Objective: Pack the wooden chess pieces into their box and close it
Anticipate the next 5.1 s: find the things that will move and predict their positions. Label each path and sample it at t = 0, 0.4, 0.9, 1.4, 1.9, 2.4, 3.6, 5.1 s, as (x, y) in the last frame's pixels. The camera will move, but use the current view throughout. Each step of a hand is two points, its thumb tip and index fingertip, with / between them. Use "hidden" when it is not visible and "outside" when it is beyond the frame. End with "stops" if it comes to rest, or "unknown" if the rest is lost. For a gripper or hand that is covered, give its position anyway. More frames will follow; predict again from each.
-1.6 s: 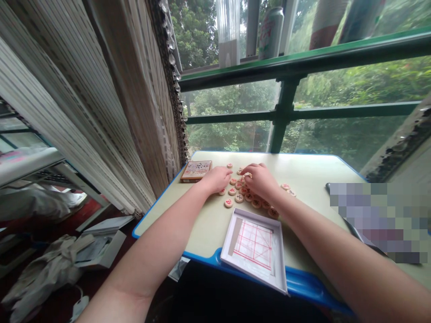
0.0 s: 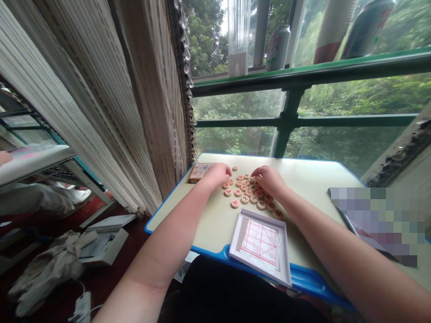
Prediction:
white box tray with folded paper chessboard: (260, 245) (260, 245) (260, 245) (267, 246) (262, 239) (261, 233) stops
round wooden chess piece with red character: (227, 177) (229, 182) (229, 184) (243, 191) (250, 199) (251, 202) (250, 213) (244, 211)
left hand: (225, 178)/(231, 178) (224, 189)/(230, 187) (224, 191)/(231, 186) (245, 197)/(246, 190) (250, 198)/(248, 195) (253, 204)/(248, 200) (254, 220)/(246, 211) (246, 216)/(244, 212)
right hand: (258, 176)/(251, 176) (256, 178)/(249, 180) (256, 211)/(254, 209) (269, 222)/(262, 218) (268, 213)/(262, 213) (268, 209)/(259, 206) (269, 210)/(260, 208) (272, 215)/(263, 218)

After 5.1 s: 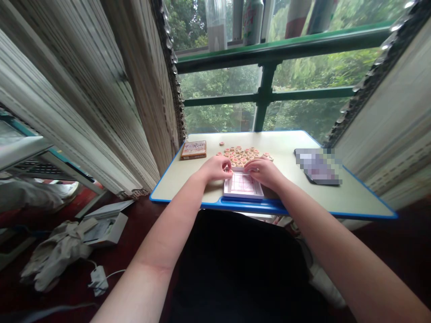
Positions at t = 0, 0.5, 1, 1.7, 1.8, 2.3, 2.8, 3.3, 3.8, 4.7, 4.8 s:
left hand: (231, 174)/(230, 172) (231, 174)/(231, 172) (231, 174)/(231, 171) (219, 143)/(222, 144) (218, 140)/(223, 141) (217, 147)/(222, 147) (221, 153)/(224, 153) (220, 156)/(224, 154) (225, 156)/(224, 154) (224, 154)/(223, 153) (223, 152)/(224, 151)
right hand: (251, 171)/(244, 174) (249, 171)/(245, 174) (249, 170)/(245, 174) (246, 158)/(241, 159) (243, 153)/(238, 154) (236, 145)/(230, 145) (230, 150)/(227, 152) (231, 152)/(227, 153) (228, 152)/(226, 151) (230, 146)/(231, 147) (231, 147)/(232, 148)

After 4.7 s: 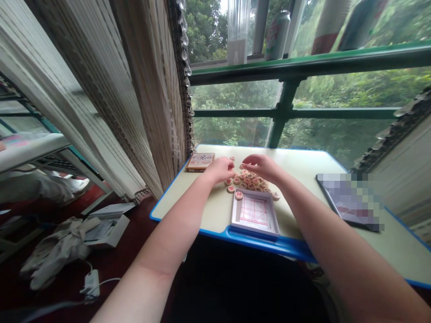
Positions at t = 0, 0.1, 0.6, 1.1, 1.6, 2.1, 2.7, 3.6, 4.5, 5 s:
white box tray with folded paper chessboard: (255, 212) (255, 212) (255, 212) (255, 212) (251, 212) (245, 213) (244, 214) (243, 214) (255, 213) (254, 213)
round wooden chess piece with red character: (234, 170) (234, 171) (236, 194) (239, 215) (238, 208) (239, 208) (239, 207) (243, 208) stops
left hand: (234, 172)/(233, 170) (233, 170)/(234, 168) (241, 188)/(243, 184) (240, 207)/(242, 204) (238, 197)/(240, 197) (240, 194)/(239, 193) (238, 194)/(236, 193) (238, 190)/(235, 188) (240, 192)/(237, 190) (240, 186)/(236, 185)
right hand: (241, 165)/(243, 166) (243, 168)/(244, 167) (248, 204)/(245, 202) (249, 200)/(246, 203) (248, 202)/(247, 201) (247, 202)/(247, 201) (247, 199)/(248, 197) (245, 196)/(246, 195) (254, 196)/(251, 196) (246, 194)/(244, 194)

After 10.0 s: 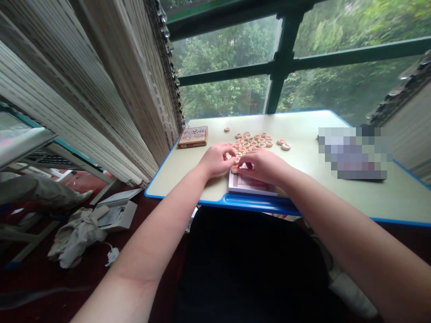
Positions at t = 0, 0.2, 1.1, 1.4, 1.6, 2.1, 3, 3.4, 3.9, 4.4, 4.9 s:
white box tray with folded paper chessboard: (253, 181) (253, 181) (253, 181) (253, 181) (253, 181) (253, 181) (253, 181) (253, 181) (253, 181) (253, 176) (253, 173)
left hand: (235, 158)/(235, 158) (235, 158)/(235, 159) (226, 151)/(231, 152) (223, 150)/(227, 151) (223, 150)/(227, 152) (224, 150)/(227, 150) (231, 139)/(236, 139) (225, 147)/(235, 148) (219, 147)/(232, 147) (218, 146)/(231, 146) (222, 146)/(234, 143)
right hand: (239, 169)/(240, 168) (238, 169)/(240, 169) (253, 145)/(254, 153) (262, 141)/(259, 144) (260, 143)/(258, 146) (276, 135)/(269, 132) (258, 139)/(254, 141) (264, 145)/(253, 149) (264, 145)/(252, 150) (256, 155)/(255, 158) (254, 151)/(249, 150)

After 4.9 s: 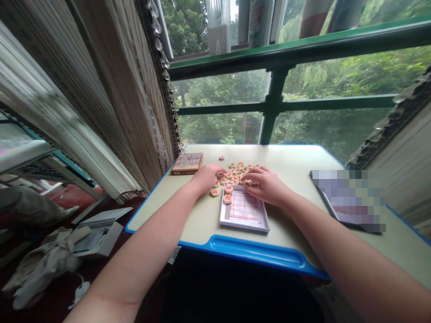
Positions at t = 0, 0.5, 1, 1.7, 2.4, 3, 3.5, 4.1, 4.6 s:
white box tray with folded paper chessboard: (244, 209) (242, 209) (242, 209) (242, 209) (242, 209) (242, 209) (242, 209) (254, 209) (251, 212)
left hand: (214, 176)/(227, 173) (219, 176)/(229, 176) (211, 173)/(220, 172) (214, 174)/(226, 171) (217, 174)/(229, 172) (217, 173)/(229, 171) (223, 175)/(229, 167) (221, 180)/(225, 172) (224, 181)/(226, 175)
right hand: (246, 186)/(241, 184) (243, 183)/(242, 185) (249, 176)/(244, 173) (260, 171)/(256, 168) (276, 172)/(268, 164) (279, 171)/(268, 166) (277, 168)/(268, 167) (248, 187)/(237, 189) (247, 190)/(235, 192)

